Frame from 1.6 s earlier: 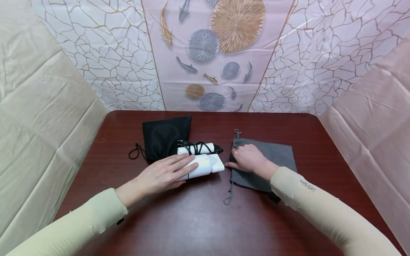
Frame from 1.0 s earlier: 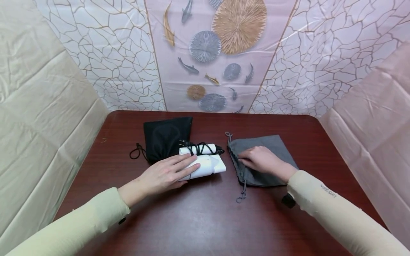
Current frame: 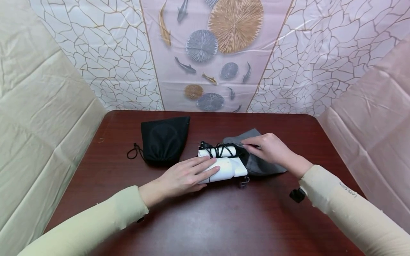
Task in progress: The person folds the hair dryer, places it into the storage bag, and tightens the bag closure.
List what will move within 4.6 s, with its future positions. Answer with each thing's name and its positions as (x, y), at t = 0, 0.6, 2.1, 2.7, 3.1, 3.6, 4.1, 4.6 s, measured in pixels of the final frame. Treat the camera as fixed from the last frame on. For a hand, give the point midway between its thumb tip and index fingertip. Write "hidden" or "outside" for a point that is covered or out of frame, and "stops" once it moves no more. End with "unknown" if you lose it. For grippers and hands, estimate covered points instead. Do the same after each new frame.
gray drawstring bag: (254, 156) (253, 153) (251, 156) (250, 157) (249, 155) (246, 156) (246, 158) (242, 156)
left hand: (216, 176) (217, 170) (226, 171) (226, 172) (226, 166) (223, 168) stops
right hand: (246, 145) (245, 151) (235, 140) (232, 138) (231, 135) (232, 144) (228, 143) (227, 135)

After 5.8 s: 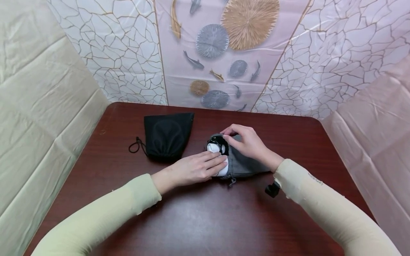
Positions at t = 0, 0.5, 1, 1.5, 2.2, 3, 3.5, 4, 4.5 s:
white folded hair dryer with black cord: (220, 156) (221, 157) (220, 163) (219, 167) (218, 168) (221, 157) (222, 158) (223, 161) (227, 160)
gray drawstring bag: (244, 159) (244, 160) (244, 162) (243, 163) (243, 163) (241, 153) (243, 149) (244, 143) (240, 136)
left hand: (223, 167) (225, 169) (224, 172) (222, 177) (216, 172) (222, 159) (222, 158) (220, 147) (224, 147)
right hand: (227, 136) (223, 137) (224, 146) (224, 149) (224, 148) (226, 141) (227, 141) (226, 142) (226, 145)

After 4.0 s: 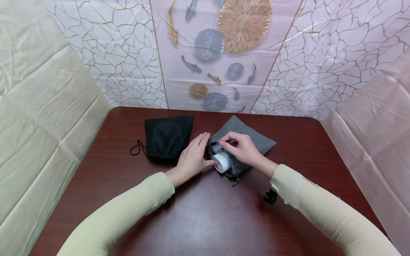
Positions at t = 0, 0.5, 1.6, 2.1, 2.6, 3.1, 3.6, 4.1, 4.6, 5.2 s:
white folded hair dryer with black cord: (222, 161) (226, 161) (227, 161) (230, 158) (234, 158) (234, 158) (234, 156) (237, 144) hidden hidden
gray drawstring bag: (241, 144) (238, 137) (239, 138) (235, 135) (232, 136) (232, 135) (231, 136) (228, 132) (226, 137) (225, 138)
left hand: (218, 148) (222, 148) (212, 148) (209, 147) (209, 150) (209, 152) (210, 148) (207, 140) (203, 148) (187, 150)
right hand: (224, 143) (224, 146) (232, 156) (238, 151) (247, 153) (254, 165) (255, 160) (267, 149) (266, 150) (283, 155)

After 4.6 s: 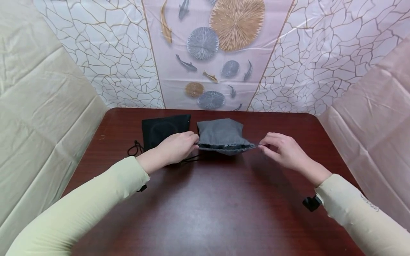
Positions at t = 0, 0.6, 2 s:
left hand: (200, 146) (184, 149) (203, 150)
right hand: (263, 148) (280, 151) (258, 151)

